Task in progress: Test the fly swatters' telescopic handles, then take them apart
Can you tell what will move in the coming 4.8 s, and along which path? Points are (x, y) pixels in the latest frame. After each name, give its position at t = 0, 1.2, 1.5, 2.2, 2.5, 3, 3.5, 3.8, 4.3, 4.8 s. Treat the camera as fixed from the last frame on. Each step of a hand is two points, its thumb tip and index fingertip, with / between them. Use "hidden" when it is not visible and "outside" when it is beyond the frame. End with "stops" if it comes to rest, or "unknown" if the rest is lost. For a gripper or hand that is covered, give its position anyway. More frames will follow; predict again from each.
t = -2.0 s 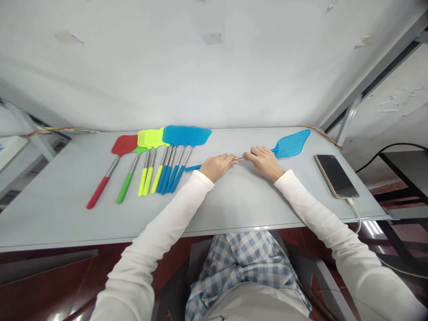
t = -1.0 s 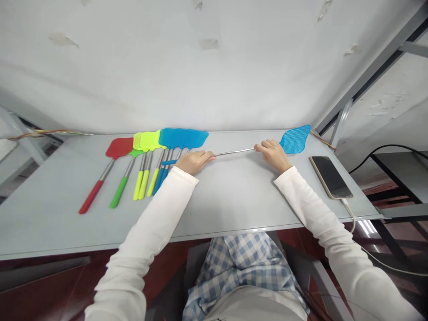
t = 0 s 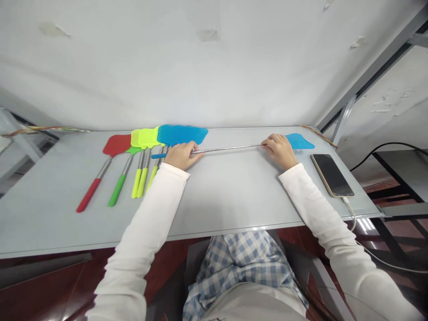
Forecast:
blue telescopic fly swatter: (233, 148) (231, 147) (233, 151) (239, 156) (240, 158) (237, 164) (234, 162) (230, 163) (233, 161) (232, 156)
left hand: (203, 154)/(196, 151) (189, 148)/(184, 152) (190, 150)/(186, 155) (213, 153)/(209, 156) (217, 155)/(213, 158) (229, 160)/(225, 164) (229, 159)/(223, 162) (226, 163)/(221, 163) (230, 165)/(224, 163) (228, 159)/(222, 160)
right hand: (263, 146)/(262, 145) (274, 142)/(276, 147) (273, 145)/(274, 152) (258, 146)/(260, 154) (254, 147)/(257, 157) (239, 157)/(240, 165) (238, 162)/(238, 163) (238, 167)/(239, 165) (239, 162)/(239, 161) (241, 156)/(239, 155)

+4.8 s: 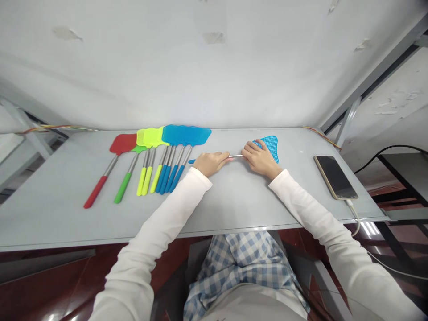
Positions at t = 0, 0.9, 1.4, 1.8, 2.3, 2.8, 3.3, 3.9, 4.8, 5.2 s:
blue telescopic fly swatter: (235, 156) (235, 157) (241, 153) (239, 151) (253, 160) (249, 154) (244, 145) stops
left hand: (231, 160)/(225, 160) (230, 160)/(226, 164) (223, 158)/(218, 163) (220, 157)/(213, 158) (235, 164)/(231, 162) (225, 157)/(222, 158) (199, 149)/(194, 153) (195, 152)/(191, 156) (195, 153)/(192, 157) (192, 150)/(187, 154)
right hand: (244, 156)/(242, 156) (245, 156)/(241, 156) (258, 148)/(255, 149) (261, 146)/(260, 147) (239, 157)/(246, 161) (244, 149)/(251, 153) (263, 137)/(269, 144) (267, 138)/(273, 146) (268, 140)/(272, 147) (277, 134)/(280, 142)

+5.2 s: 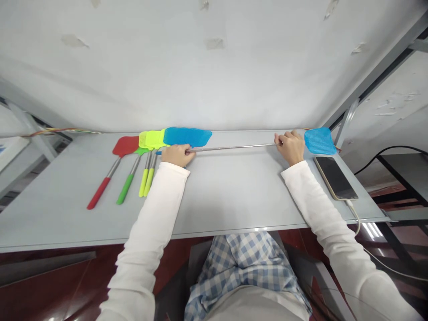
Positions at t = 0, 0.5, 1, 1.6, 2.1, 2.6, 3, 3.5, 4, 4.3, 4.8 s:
blue telescopic fly swatter: (246, 146) (235, 147) (234, 149) (243, 156) (238, 157) (232, 158) (227, 155) (231, 162) (232, 165) (232, 166) (240, 154)
left hand: (193, 152)/(188, 155) (182, 148)/(181, 151) (192, 151)/(192, 150) (218, 158)/(217, 159) (224, 159)/(223, 159) (218, 156)/(216, 158) (214, 152)/(212, 156) (218, 156)/(215, 162) (222, 162)/(222, 165) (224, 162)/(223, 166) (227, 158)/(219, 156)
right hand: (277, 136)/(280, 144) (272, 140)/(278, 144) (263, 144)/(270, 146) (248, 151)/(256, 154) (243, 156)/(244, 155) (247, 159)/(247, 156) (242, 160)/(244, 151) (244, 166)/(249, 168) (239, 167)/(244, 168) (238, 167)/(243, 167) (246, 152)/(248, 151)

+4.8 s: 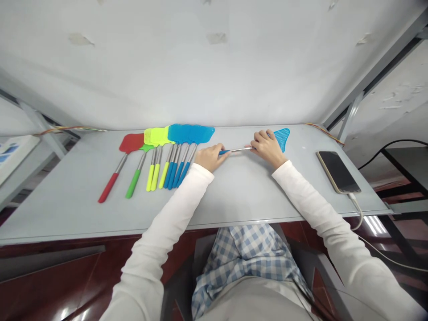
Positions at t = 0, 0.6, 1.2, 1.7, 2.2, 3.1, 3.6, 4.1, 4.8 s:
blue telescopic fly swatter: (243, 149) (241, 144) (259, 143) (284, 145) (285, 147) (288, 152) (287, 150) (296, 152) (300, 157)
blue-grip metal swatter handle: (187, 166) (187, 166) (187, 166) (188, 165) (207, 155) (208, 157) (202, 154) (205, 156) (211, 156)
blue mesh swatter head: (203, 135) (203, 135) (203, 135) (204, 134) (233, 132) (252, 140) (239, 132) (245, 136) (255, 143)
left hand: (231, 153)/(222, 151) (220, 147)/(218, 156) (228, 154)/(226, 156) (195, 150)/(192, 147) (216, 149)/(213, 147) (228, 151)/(228, 147) (218, 148)/(218, 143) (222, 150)/(223, 146) (229, 154)/(234, 151)
right hand: (249, 147)/(251, 146) (246, 146)/(247, 146) (259, 144)/(260, 149) (287, 150)/(289, 145) (284, 146)/(288, 141) (244, 152)/(241, 140) (281, 147)/(280, 141) (292, 148)/(290, 142) (242, 155)/(239, 148)

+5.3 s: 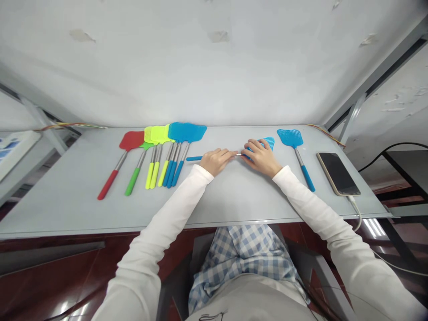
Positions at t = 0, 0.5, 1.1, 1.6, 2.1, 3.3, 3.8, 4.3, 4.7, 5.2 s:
blue mesh swatter head: (261, 147) (264, 143) (265, 146) (267, 140) (262, 141) (260, 150) stops
left hand: (233, 157)/(236, 154) (234, 156)/(236, 151) (232, 155)/(235, 150) (223, 151)/(226, 146) (225, 155)/(226, 151) (231, 159)/(233, 152) (232, 159)/(234, 154) (234, 159)/(236, 157) stops
right hand: (243, 156)/(241, 154) (245, 153)/(242, 151) (246, 151)/(242, 151) (260, 144)/(253, 145) (255, 146)/(247, 146) (249, 151)/(245, 153) (248, 153)/(243, 154) (246, 156)/(239, 156) (244, 156)/(239, 157) (242, 159)/(239, 158)

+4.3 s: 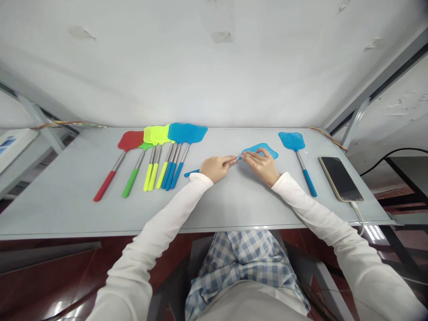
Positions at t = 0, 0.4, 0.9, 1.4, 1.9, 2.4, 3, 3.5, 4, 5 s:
blue mesh swatter head: (261, 152) (261, 152) (263, 153) (261, 151) (263, 147) (265, 149) (260, 151) (261, 153) (263, 154) (323, 140)
left hand: (235, 161)/(236, 159) (235, 161)/(235, 160) (236, 164)/(236, 160) (234, 163)/(235, 159) (235, 159)/(237, 163) (237, 162)/(237, 162) (236, 161)/(237, 158) (236, 161)/(235, 162) (236, 163)/(236, 159) (225, 156)/(226, 153)
right hand: (247, 158)/(240, 159) (245, 159)/(240, 160) (243, 162)/(240, 160) (244, 160)/(241, 158) (246, 158)/(241, 156) (246, 159)/(241, 152) (248, 154)/(252, 157) (247, 158)/(244, 159) (247, 161)/(241, 158) (281, 146)/(273, 146)

